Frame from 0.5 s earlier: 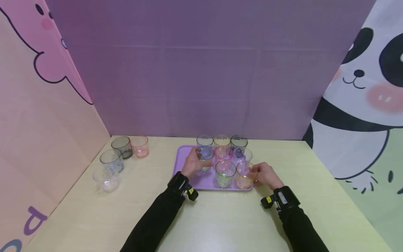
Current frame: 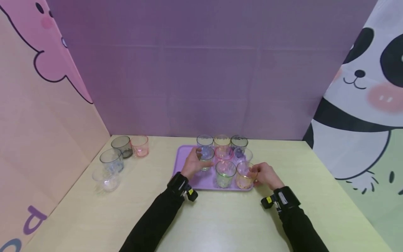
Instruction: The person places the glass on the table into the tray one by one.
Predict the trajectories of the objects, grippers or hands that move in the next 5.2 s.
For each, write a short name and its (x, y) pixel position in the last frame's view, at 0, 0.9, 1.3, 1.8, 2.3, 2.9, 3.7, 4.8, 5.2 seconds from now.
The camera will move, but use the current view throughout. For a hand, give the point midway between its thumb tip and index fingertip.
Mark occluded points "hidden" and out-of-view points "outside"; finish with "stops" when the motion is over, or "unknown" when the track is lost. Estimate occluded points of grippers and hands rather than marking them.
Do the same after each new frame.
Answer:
pink tinted glass: (140, 146) (140, 146) (140, 146) (140, 146) (140, 146) (140, 146) (144, 145) (149, 144) (153, 144)
left hand: (209, 156) (208, 157) (203, 157) (179, 149) (162, 144) (147, 140) (146, 141) (150, 139) (154, 140)

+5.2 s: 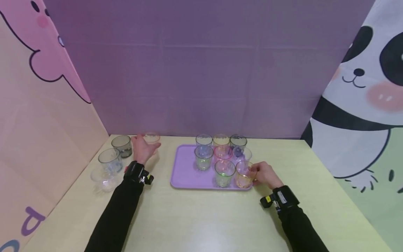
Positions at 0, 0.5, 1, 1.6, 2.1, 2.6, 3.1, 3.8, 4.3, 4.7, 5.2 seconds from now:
pink tinted glass: (152, 143) (157, 146) (166, 154) (178, 157) (187, 162) (193, 166) (199, 169) (203, 173) stops
left hand: (153, 139) (158, 141) (169, 149) (181, 152) (192, 159) (198, 165) (203, 166) (205, 170) (205, 171) (206, 170) (194, 165)

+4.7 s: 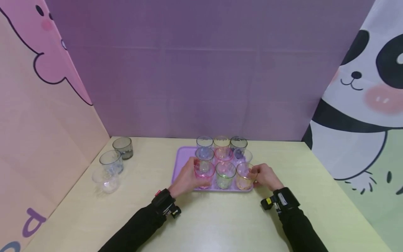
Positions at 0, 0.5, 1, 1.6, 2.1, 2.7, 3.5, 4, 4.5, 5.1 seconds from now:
clear glass: (106, 181) (106, 181) (106, 181) (106, 181) (106, 181) (106, 181) (109, 179) (112, 173) (126, 163) (151, 154)
left hand: (206, 172) (194, 167) (179, 154) (158, 152) (133, 152) (115, 168) (115, 171) (118, 165) (130, 155) (155, 148)

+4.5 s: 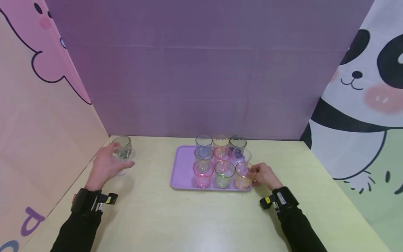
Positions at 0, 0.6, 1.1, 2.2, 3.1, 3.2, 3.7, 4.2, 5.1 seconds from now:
clear glass: (125, 162) (150, 153) (165, 148) (183, 145) (186, 146) stops
left hand: (129, 154) (154, 147) (169, 141) (187, 140) (188, 143) (188, 143) (188, 143) (186, 144) (173, 149)

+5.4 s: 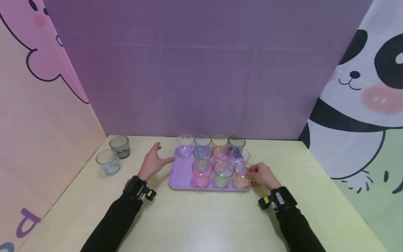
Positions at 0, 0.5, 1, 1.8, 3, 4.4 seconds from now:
blue tinted glass: (109, 162) (109, 162) (109, 162) (109, 162) (112, 159) (169, 151)
left hand: (168, 149) (162, 148) (144, 143) (117, 155) (116, 150) (173, 147)

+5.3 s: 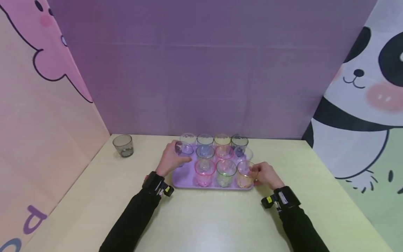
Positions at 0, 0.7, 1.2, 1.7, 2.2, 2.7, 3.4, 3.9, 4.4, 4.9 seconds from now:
left hand: (187, 151) (187, 153) (188, 154) (189, 154) (188, 153) (174, 139) (141, 135) (126, 138) (124, 141) (123, 141)

